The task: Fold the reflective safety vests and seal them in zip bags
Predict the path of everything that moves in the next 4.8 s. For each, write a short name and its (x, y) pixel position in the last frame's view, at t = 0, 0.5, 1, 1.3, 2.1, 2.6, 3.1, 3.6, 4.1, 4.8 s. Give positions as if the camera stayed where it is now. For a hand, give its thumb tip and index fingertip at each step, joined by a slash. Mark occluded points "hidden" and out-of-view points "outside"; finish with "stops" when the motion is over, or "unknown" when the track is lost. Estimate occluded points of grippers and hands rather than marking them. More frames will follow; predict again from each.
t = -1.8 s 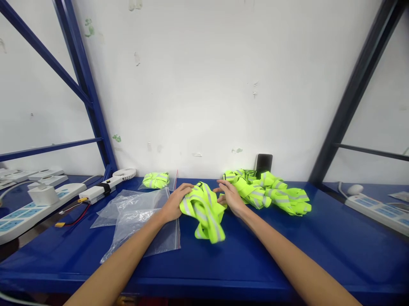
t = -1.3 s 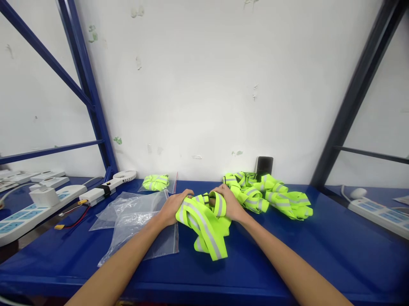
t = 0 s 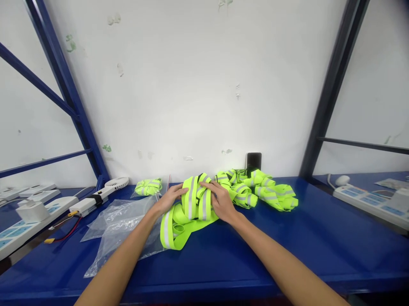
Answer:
neon yellow reflective strap vest: (190, 210) (191, 208) (193, 208) (194, 228) (185, 244) (182, 249) (177, 250) (197, 247) (207, 240) (204, 225)
left hand: (188, 188)/(194, 186) (184, 186)/(179, 181) (185, 182)/(181, 159) (156, 154)/(188, 162) (188, 192)/(187, 184) (185, 189)/(182, 183) (186, 190)/(187, 186) (186, 187)/(197, 190) (189, 195)/(193, 186) (191, 197)/(188, 186)
right hand: (212, 193)/(199, 183) (219, 180)/(222, 191) (202, 188)/(201, 166) (200, 158)/(192, 156) (198, 186)/(197, 180) (200, 183)/(191, 185) (200, 197)/(200, 180) (205, 195)/(200, 186) (203, 188)/(201, 183) (204, 182)/(194, 190)

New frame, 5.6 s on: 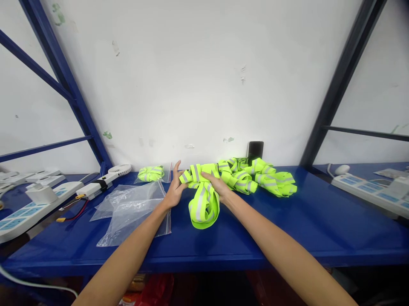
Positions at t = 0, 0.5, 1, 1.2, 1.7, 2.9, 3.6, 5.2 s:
neon yellow reflective strap vest: (203, 194) (205, 195) (200, 196) (197, 188) (204, 178) (197, 178) (202, 176) hidden
clear zip bag: (135, 218) (135, 218) (135, 218) (135, 218) (135, 218) (135, 218) (135, 218) (153, 205)
left hand: (189, 183)/(181, 162) (186, 169)/(197, 171) (195, 177)/(194, 170) (190, 176)/(191, 168) (198, 189)/(204, 176) (192, 176)/(191, 167) (189, 181)/(199, 170) (183, 216)/(187, 184)
right hand: (201, 174)/(200, 172) (205, 171)/(203, 165) (199, 175)/(198, 173) (201, 172)/(195, 175) (205, 170)/(204, 168) (205, 169)/(199, 168) (203, 172)/(201, 170) unknown

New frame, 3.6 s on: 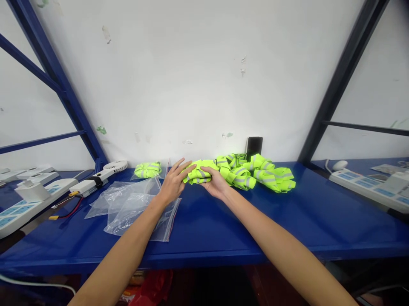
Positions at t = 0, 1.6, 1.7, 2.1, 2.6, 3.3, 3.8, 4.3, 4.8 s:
neon yellow reflective strap vest: (199, 172) hidden (198, 176) (191, 176) (189, 178) (185, 183) (184, 188) (180, 185) (181, 184)
clear zip bag: (141, 217) (147, 202) (145, 201) (144, 199) (146, 200) (142, 201) (142, 203) (145, 200) (148, 198)
left hand: (186, 177)/(196, 166) (180, 212)/(184, 180) (180, 207)/(183, 177) (183, 196)/(181, 168) (186, 195)/(177, 166) (185, 200)/(181, 176) (185, 202)/(183, 176) (183, 195)/(182, 172) (187, 198)/(182, 172)

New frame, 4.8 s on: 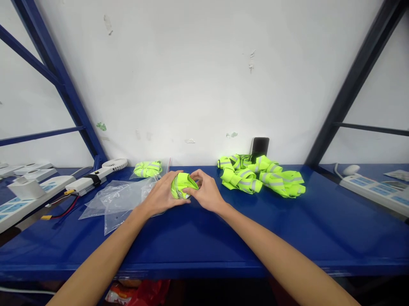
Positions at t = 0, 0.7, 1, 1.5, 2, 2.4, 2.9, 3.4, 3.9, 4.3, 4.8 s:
neon yellow reflective strap vest: (183, 185) (166, 195) (164, 218) (166, 214) (164, 208) (168, 212) (174, 201) (174, 203) (171, 207) stops
clear zip bag: (146, 202) (157, 198) (164, 217) (166, 214) (164, 209) (168, 213) (175, 200) (175, 203) (172, 206) stops
left hand: (188, 201)/(184, 173) (195, 204)/(205, 176) (201, 211)/(210, 179) (203, 190)/(210, 178) (190, 177)/(184, 189) (186, 185)/(185, 192) (185, 168)/(186, 171) (188, 172)/(186, 172) (184, 180)/(186, 183) (187, 177)/(182, 184) (188, 179)/(185, 184)
right hand: (184, 190)/(189, 179) (187, 193)/(194, 202) (192, 198)/(186, 197) (185, 199)/(178, 199) (186, 188)/(187, 195) (188, 198)/(192, 199) (194, 180)/(195, 178) (194, 183)/(192, 185) (191, 187)/(190, 188) stops

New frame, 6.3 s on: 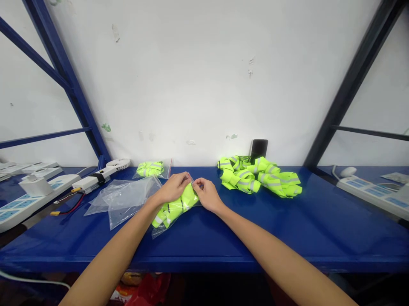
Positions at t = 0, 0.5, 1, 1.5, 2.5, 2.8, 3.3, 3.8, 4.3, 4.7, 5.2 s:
clear zip bag: (176, 206) (175, 205) (176, 206) (176, 206) (175, 196) (176, 196) (177, 205) (175, 209) (174, 211) (176, 213) (175, 215)
left hand: (191, 178)/(190, 184) (191, 179)/(191, 184) (190, 178)/(190, 183) (193, 177)/(193, 182) (182, 168)/(182, 171) (183, 168)/(182, 171) (193, 181)/(193, 184) (191, 180)/(190, 183) (192, 184)/(192, 187) stops

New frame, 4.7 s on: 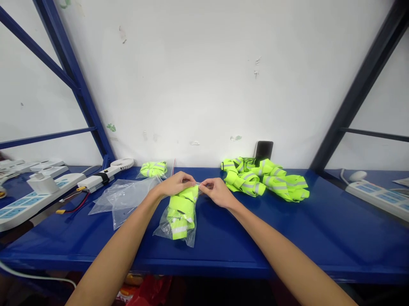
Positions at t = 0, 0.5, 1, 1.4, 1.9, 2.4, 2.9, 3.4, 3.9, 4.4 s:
neon yellow reflective strap vest: (182, 212) (181, 214) (181, 213) (181, 214) (179, 216) (179, 219) stops
clear zip bag: (180, 214) (179, 216) (179, 216) (179, 216) (176, 220) stops
left hand: (197, 184)/(196, 190) (198, 185)/(197, 190) (197, 186)/(197, 190) (196, 187)/(197, 189) (195, 184)/(193, 189) (196, 189)/(193, 193) (196, 191)/(193, 195) (196, 190)/(193, 195) (195, 192)/(194, 195) (196, 193)/(194, 196)

